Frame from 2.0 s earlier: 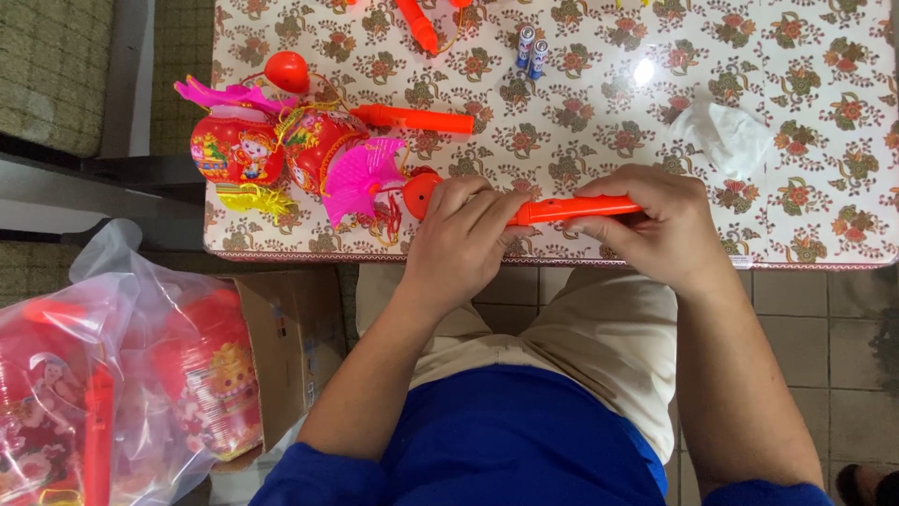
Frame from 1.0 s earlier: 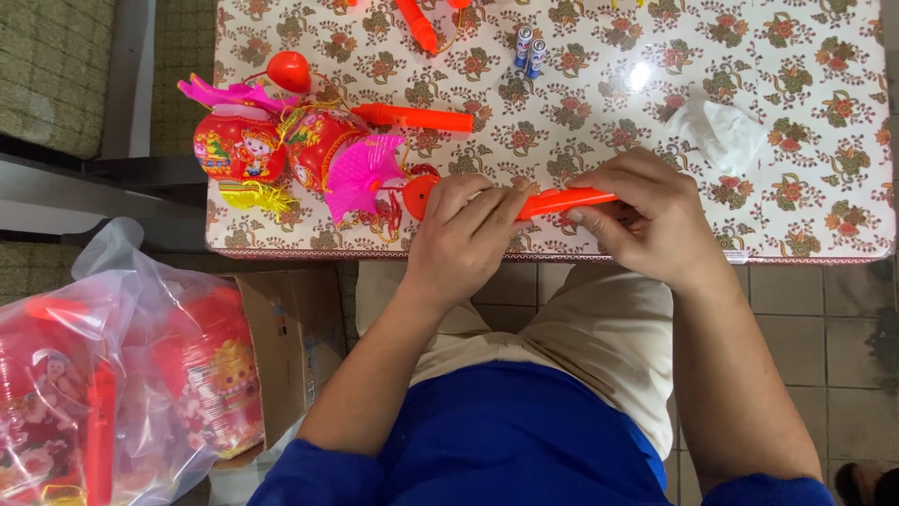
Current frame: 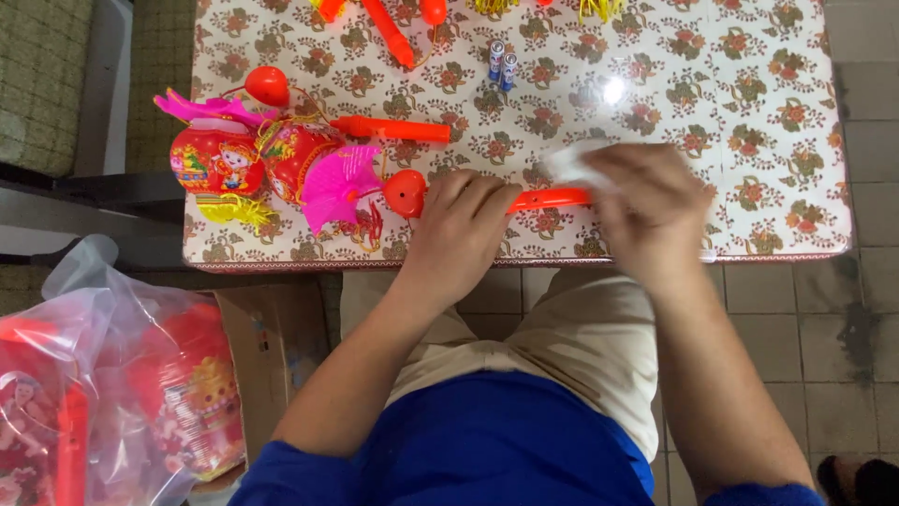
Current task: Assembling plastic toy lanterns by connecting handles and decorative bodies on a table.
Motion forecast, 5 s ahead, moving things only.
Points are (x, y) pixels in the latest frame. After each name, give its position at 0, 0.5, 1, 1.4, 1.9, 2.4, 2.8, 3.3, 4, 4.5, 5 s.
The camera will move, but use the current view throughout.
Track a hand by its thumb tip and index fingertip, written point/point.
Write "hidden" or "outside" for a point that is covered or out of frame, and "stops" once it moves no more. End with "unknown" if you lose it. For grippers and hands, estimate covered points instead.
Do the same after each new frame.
orange plastic lantern handle with round cap: (541, 200) (507, 209) (507, 203) (530, 199) (529, 196) (504, 209) (527, 197) (512, 201) (512, 204) (538, 201) (540, 205)
white wiping tissue: (579, 163) (510, 189) (520, 187) (577, 181) (564, 169) (513, 179) (564, 171) (526, 179) (524, 183) (590, 172) (591, 178)
left hand: (512, 206)/(519, 191) (508, 211)/(506, 199) (506, 208)/(507, 190) (507, 209)/(504, 191) (508, 214)/(514, 180) (508, 209)/(500, 193) (508, 209)/(501, 189) (501, 206)/(500, 195) (513, 213)/(501, 199) (501, 207)/(507, 199) (505, 212)/(512, 202)
right hand: (586, 179)/(580, 163) (520, 210)/(521, 194) (533, 203)/(531, 187) (596, 194)/(590, 176) (569, 186)/(573, 174) (516, 210)/(512, 190) (580, 197)/(577, 177) (529, 211)/(531, 190) (524, 215)/(529, 189) (596, 197)/(600, 174) (605, 206)/(604, 183)

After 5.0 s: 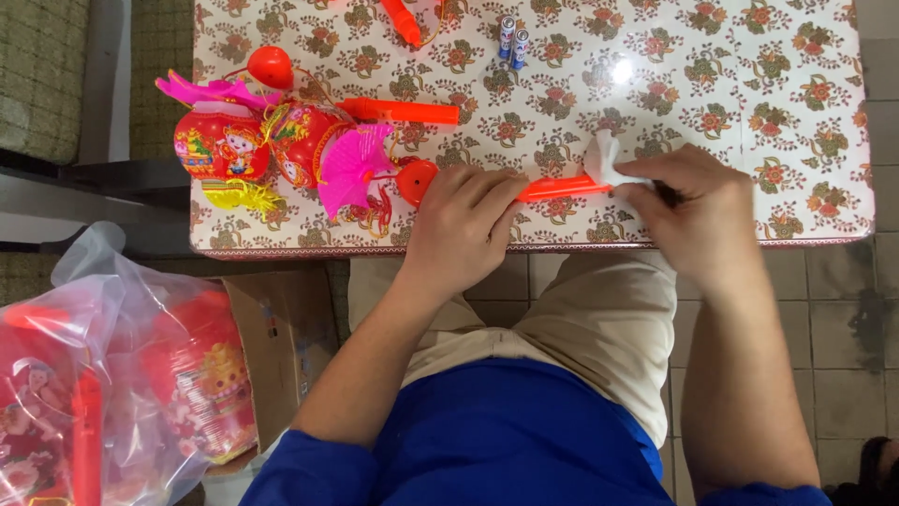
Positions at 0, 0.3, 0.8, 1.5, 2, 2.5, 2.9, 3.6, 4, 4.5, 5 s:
orange plastic lantern handle with round cap: (555, 188) (557, 191) (541, 196) (556, 195) (530, 202) (515, 198) (517, 198) (532, 190) (544, 183) (556, 177) (561, 177)
white wiping tissue: (607, 160) (589, 143) (552, 173) (594, 166) (527, 172) (507, 168) (513, 174) (532, 162) (553, 159) (595, 115) (601, 139)
left hand: (518, 196)/(525, 185) (514, 199)/(526, 185) (529, 201)/(522, 179) (524, 198)/(523, 194) (520, 196)/(521, 196) (508, 196)/(508, 196) (527, 202)/(517, 189) (533, 200)/(520, 183) stops
right hand: (620, 189)/(621, 166) (616, 165)/(606, 145) (574, 202)/(567, 181) (621, 192)/(620, 172) (551, 200)/(543, 181) (524, 204)/(517, 182) (524, 192)/(530, 182) (553, 181)/(553, 172) (591, 156)/(586, 154) (602, 138)/(611, 119) (627, 158)/(623, 144)

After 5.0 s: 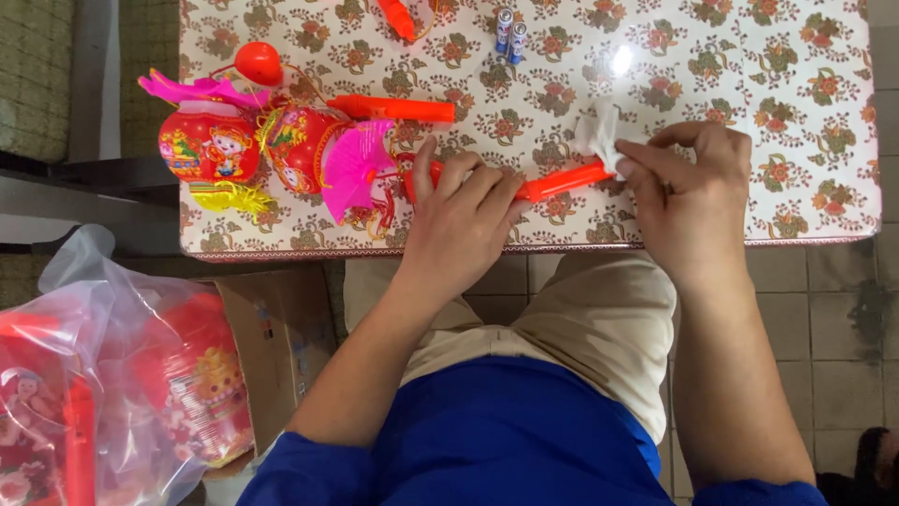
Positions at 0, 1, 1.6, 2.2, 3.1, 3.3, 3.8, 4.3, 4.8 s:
orange plastic lantern handle with round cap: (559, 181) (547, 190) (559, 152) stops
red toy lantern with pink top and yellow tassel: (320, 152) (320, 152) (327, 161) (354, 151) (366, 139) (368, 136) (369, 137) (370, 139) (379, 137)
white wiping tissue: (601, 138) (543, 160) (428, 158) (454, 175) (471, 185) (467, 170) (467, 164) (474, 185) (478, 191)
left hand: (526, 196)/(517, 180) (438, 224)/(444, 181) (427, 229)/(415, 190) (457, 208)/(429, 166) (464, 206)/(449, 167) (465, 202)/(446, 164) (463, 208)/(444, 166) (462, 209)/(449, 167) (449, 196)/(464, 157)
right hand: (628, 157)/(624, 144) (573, 185)/(560, 165) (452, 191)/(431, 183) (485, 199)/(468, 173) (462, 199)/(463, 171) (460, 189)/(465, 153) (474, 193)/(472, 182) (472, 201)/(464, 158) (489, 220)/(485, 189)

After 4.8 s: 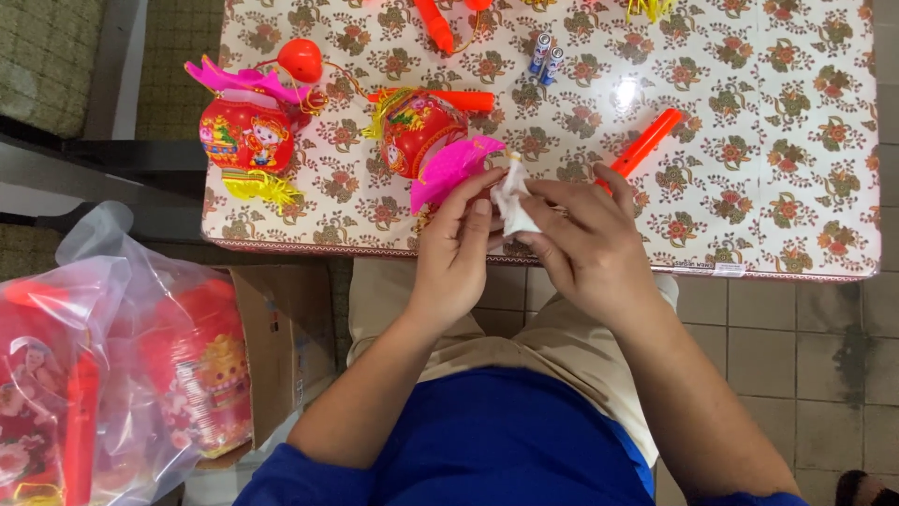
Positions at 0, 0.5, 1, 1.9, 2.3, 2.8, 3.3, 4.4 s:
red toy lantern with pink top and yellow tassel: (430, 141) (436, 143) (437, 140) (438, 141) (438, 141) (449, 154) stops
white wiping tissue: (513, 201) (507, 197) (538, 171) (529, 196) (517, 187) (515, 202) (524, 207) (547, 193)
left hand: (482, 204)/(499, 168) (504, 225)/(487, 171) (494, 223)/(486, 178) (506, 221)/(499, 182) (518, 228)/(494, 176) (521, 233)/(493, 176) (506, 226)/(492, 183) (368, 187)/(450, 84)
right hand: (520, 230)/(519, 200) (517, 221)/(517, 201) (552, 190)/(557, 190) (538, 213)/(533, 192) (517, 217)/(520, 188) (510, 206)/(514, 191) (521, 233)/(528, 175) (545, 236)/(554, 183)

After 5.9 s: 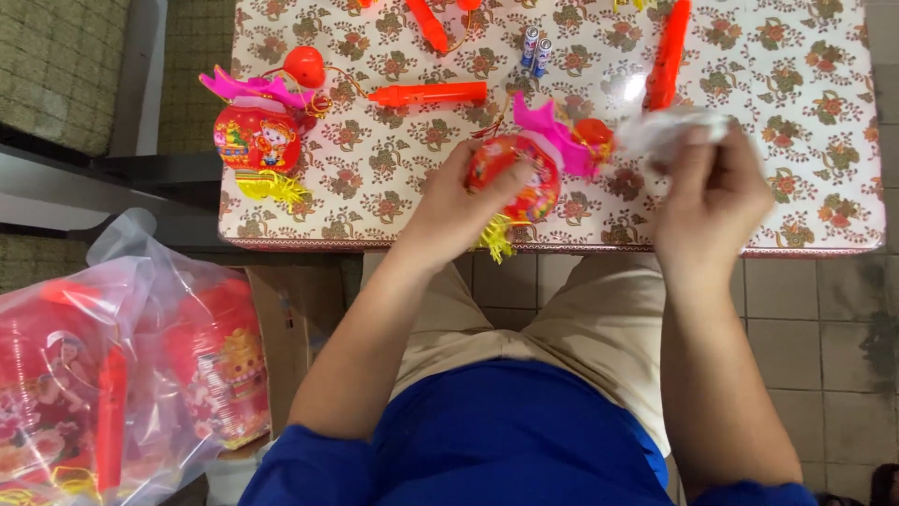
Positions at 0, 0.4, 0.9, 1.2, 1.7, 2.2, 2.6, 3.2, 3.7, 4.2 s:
red toy lantern with pink top and yellow tassel: (520, 171) (544, 164) (547, 161) (557, 160) (579, 167) (588, 159) (566, 165) (562, 174) (565, 175) (570, 175)
white wiping tissue: (671, 132) (587, 156) (593, 181) (589, 159) (630, 181) (631, 170) (615, 186) (585, 138) (592, 147) (619, 175)
left hand: (533, 168)/(509, 155) (577, 185)/(527, 135) (551, 182)/(527, 135) (572, 211)/(537, 134) (578, 227)/(552, 119) (586, 228)/(570, 116) (571, 235)/(536, 123) (570, 230)/(553, 139) (563, 230)/(554, 132) (578, 237)/(563, 134)
right hand: (711, 127)/(687, 126) (580, 200)/(579, 155) (586, 202)/(580, 188) (576, 200)/(573, 170) (621, 200)/(621, 174) (607, 199)/(632, 157) (585, 218)/(607, 177) (560, 218)/(574, 157) (577, 200)/(594, 151) (590, 210)/(627, 178)

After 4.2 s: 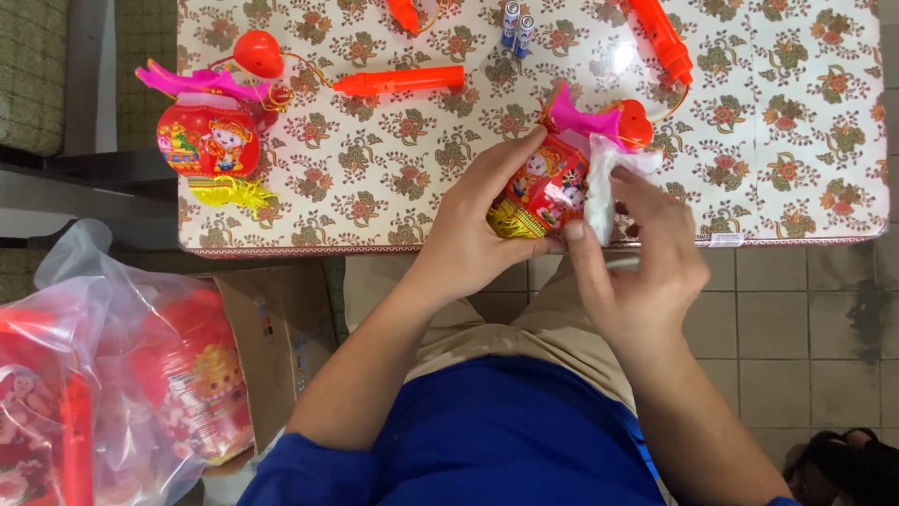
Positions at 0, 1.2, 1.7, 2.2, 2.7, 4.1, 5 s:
white wiping tissue: (607, 180) (599, 207) (598, 143) (572, 151) (575, 169) (595, 166) (594, 150)
left hand: (564, 244)/(544, 132) (551, 226)/(532, 138) (531, 229)/(526, 145) (560, 237)/(521, 134) (564, 234)/(536, 149) (575, 240)/(530, 142) (560, 228)/(513, 123)
right hand: (575, 219)/(616, 182) (602, 202)/(607, 180) (579, 220)/(581, 178) (558, 219)/(553, 179) (589, 250)/(555, 203) (612, 208)/(609, 197) (607, 191)/(606, 170)

